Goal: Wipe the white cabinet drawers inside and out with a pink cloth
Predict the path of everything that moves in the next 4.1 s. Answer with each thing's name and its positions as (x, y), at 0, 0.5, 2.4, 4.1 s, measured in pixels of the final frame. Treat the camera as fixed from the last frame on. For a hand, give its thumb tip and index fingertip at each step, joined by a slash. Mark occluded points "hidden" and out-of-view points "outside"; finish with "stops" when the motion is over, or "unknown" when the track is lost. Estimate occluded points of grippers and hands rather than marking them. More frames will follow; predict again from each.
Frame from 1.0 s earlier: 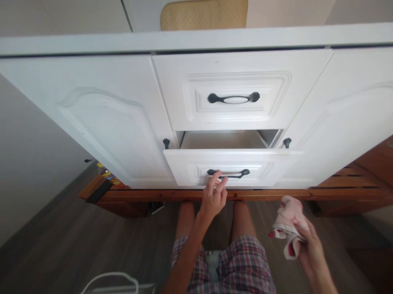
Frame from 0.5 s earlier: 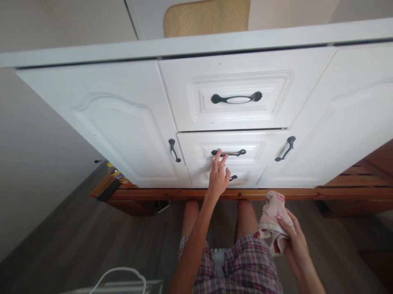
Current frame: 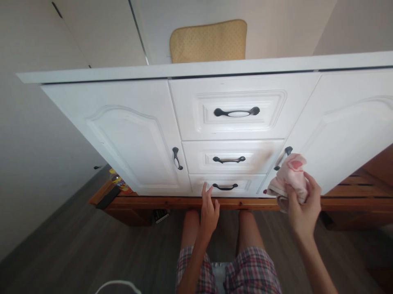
pink cloth: (289, 180) (243, 148) (260, 218) (285, 215)
white drawer with black handle: (225, 185) (225, 185) (225, 185) (234, 219)
left hand: (214, 200)/(213, 187) (189, 246)/(185, 237) (199, 226)/(201, 212) (222, 223)/(229, 220)
right hand: (288, 187)/(302, 175) (229, 159)/(237, 142) (267, 218)/(267, 215) (289, 212)/(282, 195)

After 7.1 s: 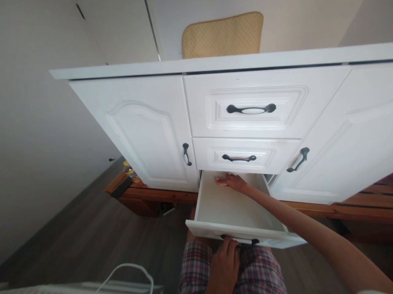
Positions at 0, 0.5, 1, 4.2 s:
pink cloth: hidden (238, 177) (254, 222) outside
white drawer with black handle: (239, 156) (239, 156) (239, 156) (247, 187)
left hand: (231, 254)/(239, 245) (230, 254)/(239, 244) (231, 253)/(239, 243) (249, 207)/(252, 198)

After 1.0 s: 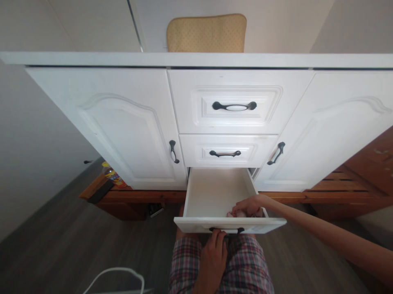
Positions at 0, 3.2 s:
pink cloth: (241, 213) (392, 141)
white drawer with black handle: (225, 151) (233, 180)
left hand: (220, 244)/(226, 234) (235, 199)/(238, 190)
right hand: (246, 213)/(237, 212) (388, 151)/outside

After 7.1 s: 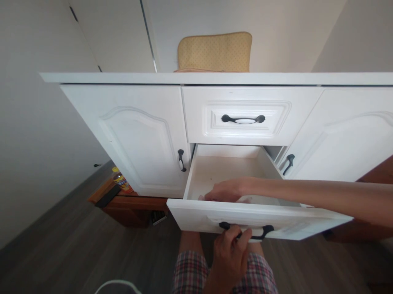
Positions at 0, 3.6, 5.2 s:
pink cloth: (236, 199) (204, 180) (211, 224)
white drawer with black handle: (249, 221) (233, 161) (233, 161)
left hand: (239, 242)/(247, 231) (230, 249)/(235, 247) (228, 258)/(238, 249)
right hand: (214, 202)/(210, 201) (201, 179)/(199, 178) (211, 233)/(202, 231)

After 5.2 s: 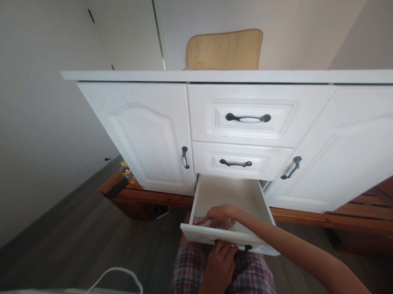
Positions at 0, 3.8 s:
pink cloth: (212, 222) (247, 227)
right hand: (212, 232)/(203, 228) (236, 229)/(234, 218)

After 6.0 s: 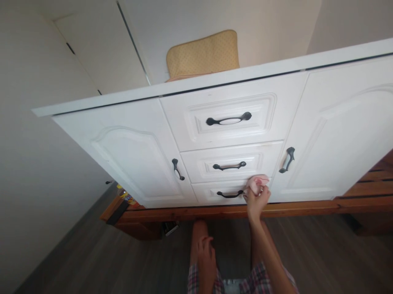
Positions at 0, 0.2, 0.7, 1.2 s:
pink cloth: (257, 185) (210, 183) (226, 201) (309, 215)
left hand: (208, 247)/(213, 240) (207, 260)/(210, 252) (205, 255)/(211, 253) (210, 210)/(214, 203)
right hand: (246, 186)/(252, 183) (211, 191)/(208, 184) (228, 207)/(223, 201) (309, 211)/(322, 216)

